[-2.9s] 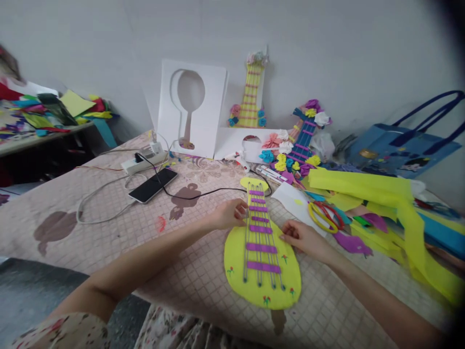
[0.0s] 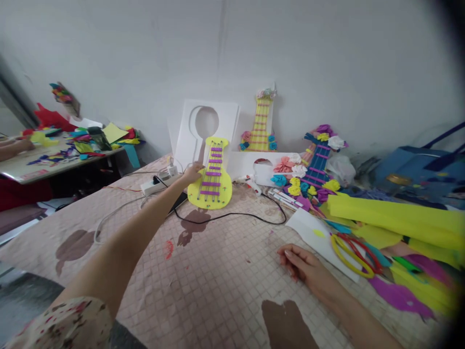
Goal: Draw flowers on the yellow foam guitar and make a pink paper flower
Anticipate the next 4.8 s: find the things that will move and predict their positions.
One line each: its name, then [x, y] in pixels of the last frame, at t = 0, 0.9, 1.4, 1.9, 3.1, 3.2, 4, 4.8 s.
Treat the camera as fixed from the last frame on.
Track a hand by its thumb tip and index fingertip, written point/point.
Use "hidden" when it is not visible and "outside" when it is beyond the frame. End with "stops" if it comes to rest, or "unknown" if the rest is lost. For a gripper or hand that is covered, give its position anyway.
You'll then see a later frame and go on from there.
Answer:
folded pink paper flower: hidden hidden hidden [341, 239] [270, 244] [269, 246] [268, 245] [273, 256]
left hand: [206, 168]/[206, 167] [266, 240]/[263, 242] [267, 253]/[266, 253] [265, 255]/[266, 258] [273, 249]/[267, 242] [271, 246]/[265, 244] [274, 252]/[268, 243] [272, 251]/[268, 246]
right hand: [284, 250]/[279, 255] [352, 243]/[362, 246] [343, 247]/[351, 242] [341, 248]/[350, 246] [282, 256]/[280, 257] [279, 259]/[278, 254] [275, 258]/[275, 256] [278, 252]/[277, 261]

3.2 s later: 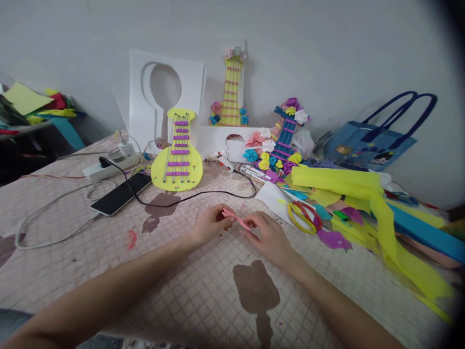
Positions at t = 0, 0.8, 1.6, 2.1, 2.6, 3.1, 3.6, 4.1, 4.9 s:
folded pink paper flower: [238, 219] [237, 219] [241, 228] [239, 230] [239, 231] [240, 229] [237, 229] [242, 226] [241, 229]
left hand: [239, 219]/[235, 218] [242, 225]/[237, 216] [240, 224]/[237, 220] [242, 223]/[237, 221] [242, 221]/[234, 220] [240, 226]/[237, 218] [238, 221]/[232, 220] [245, 237]/[240, 229] [245, 233]/[241, 233]
right hand: [246, 229]/[246, 225] [243, 229]/[244, 227] [246, 223]/[245, 231] [241, 231]/[242, 231] [242, 235]/[240, 225] [243, 235]/[242, 225] [242, 234]/[243, 234] [242, 232]/[245, 235] [243, 230]/[247, 234]

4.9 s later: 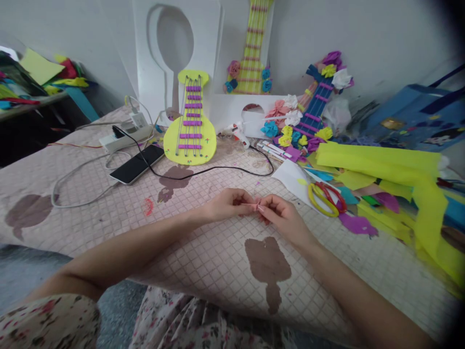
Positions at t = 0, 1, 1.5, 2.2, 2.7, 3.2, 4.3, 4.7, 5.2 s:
folded pink paper flower: [256, 206] [256, 200] [257, 202] [260, 204] [263, 206] [261, 202] [247, 193] [246, 193] [245, 198]
left hand: [261, 210]/[255, 210] [256, 209]/[253, 206] [254, 210]/[255, 202] [257, 208]/[258, 186] [257, 205]/[257, 199] [254, 206]/[251, 205] [247, 198]/[248, 203] [246, 200]/[249, 204] [241, 199]/[250, 203]
right hand: [258, 207]/[262, 211] [263, 208]/[260, 208] [260, 211]/[259, 203] [283, 190]/[285, 190] [263, 207]/[264, 207] [268, 203]/[266, 203] [300, 159]/[302, 158] [269, 157]/[270, 151] [286, 125]/[282, 123]

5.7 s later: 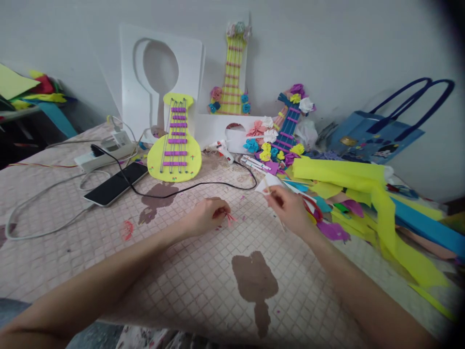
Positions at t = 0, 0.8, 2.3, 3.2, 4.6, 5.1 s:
folded pink paper flower: [230, 218] [217, 211] [224, 168] [224, 180] [239, 222] [240, 221]
thin wooden stick: [273, 199] [276, 193] hidden hidden [256, 246] [258, 248]
left hand: [220, 215]/[229, 217] [211, 207]/[219, 210] [218, 172]/[229, 167] [218, 188]/[228, 181] [230, 234]/[230, 230] [230, 230]/[235, 229]
right hand: [270, 194]/[272, 196] [276, 184]/[269, 190] [285, 206]/[290, 198] [283, 207]/[288, 198] [241, 245]/[238, 234] [249, 235]/[242, 235]

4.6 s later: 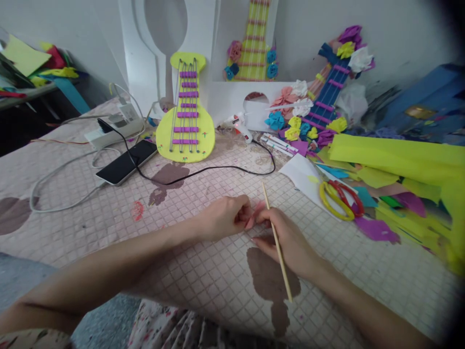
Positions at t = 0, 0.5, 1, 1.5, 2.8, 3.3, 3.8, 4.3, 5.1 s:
thin wooden stick: [277, 240] [280, 243] [282, 243] [278, 239] [273, 232] [275, 228] stops
left hand: [246, 223]/[246, 219] [246, 219]/[252, 219] [252, 221]/[256, 221] [251, 221]/[253, 216] [251, 217]/[259, 205] [254, 218]/[256, 206] [254, 218]/[253, 213] stops
right hand: [258, 237]/[256, 225] [269, 227]/[260, 226] [264, 234]/[263, 228] [272, 228]/[267, 230] [263, 220]/[260, 196] [264, 221]/[263, 206] [263, 222]/[259, 211] stops

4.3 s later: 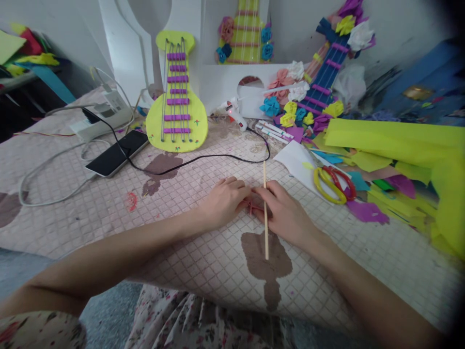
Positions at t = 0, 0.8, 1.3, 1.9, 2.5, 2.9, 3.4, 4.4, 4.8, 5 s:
thin wooden stick: [266, 210] [266, 211] [265, 211] [269, 223] [272, 228] [272, 228] [271, 227] [276, 224] [336, 225] [302, 224]
right hand: [257, 208]/[251, 194] [257, 208]/[251, 197] [257, 209]/[253, 200] [255, 207]/[257, 210] [258, 207]/[256, 214] [256, 207]/[256, 214] [256, 208]/[256, 212] [264, 205]/[259, 208] [293, 199]/[274, 184] [292, 201]/[272, 189]

